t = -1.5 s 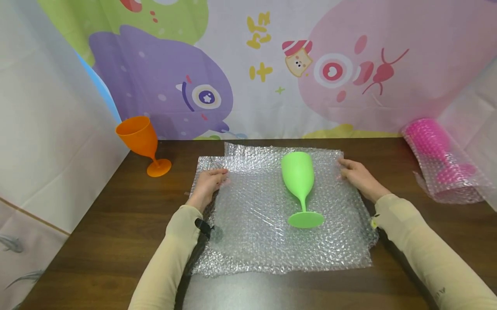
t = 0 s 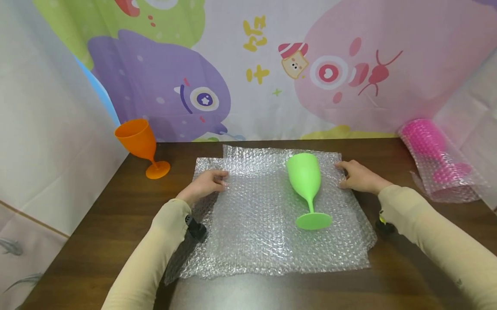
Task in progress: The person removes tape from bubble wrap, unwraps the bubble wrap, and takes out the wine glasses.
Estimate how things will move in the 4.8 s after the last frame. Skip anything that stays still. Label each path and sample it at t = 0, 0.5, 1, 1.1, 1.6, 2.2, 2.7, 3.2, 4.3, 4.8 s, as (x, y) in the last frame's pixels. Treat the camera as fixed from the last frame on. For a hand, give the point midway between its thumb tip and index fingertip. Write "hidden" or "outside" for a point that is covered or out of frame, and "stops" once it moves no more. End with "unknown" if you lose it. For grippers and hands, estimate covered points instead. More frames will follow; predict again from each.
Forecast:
left hand: (226, 179) (227, 180) (227, 180) (227, 180) (232, 170) (253, 156) (261, 145) (283, 154) (289, 163) (284, 164)

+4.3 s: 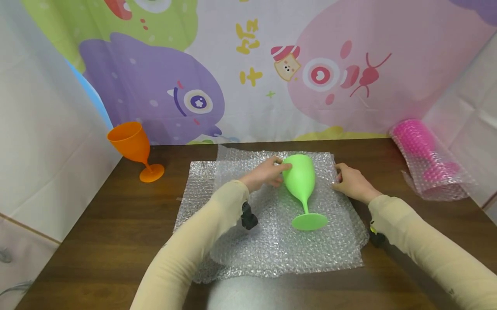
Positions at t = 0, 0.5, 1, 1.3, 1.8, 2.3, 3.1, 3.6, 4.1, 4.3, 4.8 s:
green plastic wine glass: (301, 184) (297, 185) (291, 184) (290, 183) (283, 180) (272, 177) (250, 169) (232, 164) (215, 162) (206, 158) (168, 161)
left hand: (283, 164) (278, 166) (276, 166) (275, 165) (264, 164) (256, 157) (239, 157) (222, 150) (203, 150) (192, 147) (159, 148)

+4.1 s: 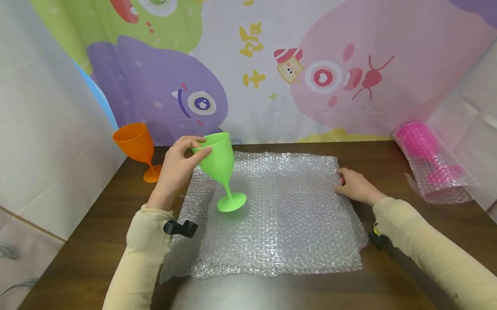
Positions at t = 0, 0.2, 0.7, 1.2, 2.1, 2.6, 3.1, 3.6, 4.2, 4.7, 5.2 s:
green plastic wine glass: (218, 163) (209, 159) (172, 161) (137, 165) (120, 171) (122, 169) (122, 170) (116, 169) stops
left hand: (207, 151) (196, 148) (163, 149) (130, 151) (119, 161) (119, 160) (117, 149) (162, 153) (198, 153) (220, 147) (237, 154)
right hand: (329, 179) (329, 179) (328, 180) (329, 180) (329, 180) (329, 180) (331, 175) (347, 166) (390, 159) (409, 159) (427, 165)

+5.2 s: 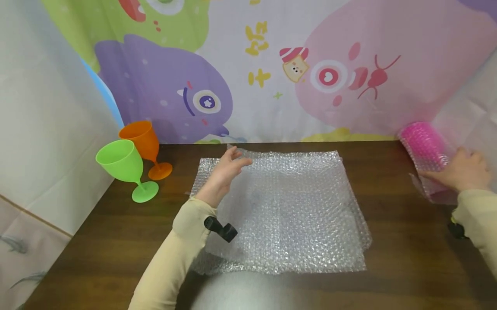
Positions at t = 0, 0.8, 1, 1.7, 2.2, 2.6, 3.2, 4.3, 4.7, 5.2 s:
pink plastic wine glass: (429, 147) (424, 151) (418, 151) (391, 154) (368, 151) (346, 154) (316, 170) (306, 188) stops
clear bubble wrap sheet: (435, 161) (427, 163) (421, 163) (395, 165) (372, 163) (353, 170) (324, 190) (309, 208) stops
left hand: (242, 153) (256, 156) (258, 156) (268, 163) (272, 168) (282, 171) (295, 166) (289, 169) stops
right hand: (431, 165) (425, 172) (419, 172) (390, 173) (372, 169) (354, 175) (321, 194) (310, 208) (309, 204) (309, 203)

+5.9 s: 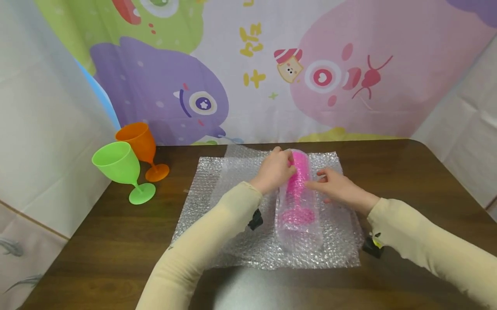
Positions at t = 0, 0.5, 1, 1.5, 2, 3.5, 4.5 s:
left hand: (288, 166) (283, 165) (284, 164) (282, 161) (280, 162) (281, 161) (275, 154)
right hand: (305, 177) (297, 174) (296, 175) (296, 175) (295, 175) (294, 174) (299, 169)

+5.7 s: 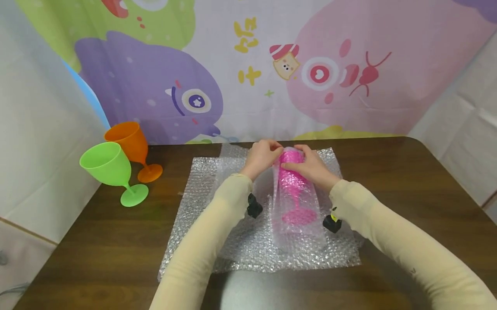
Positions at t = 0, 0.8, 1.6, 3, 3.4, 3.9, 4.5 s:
left hand: (279, 149) (270, 149) (265, 148) (253, 153) (252, 154) (251, 154) (248, 158)
right hand: (285, 155) (288, 156) (291, 157) (308, 157) (312, 159) (320, 158) (322, 158)

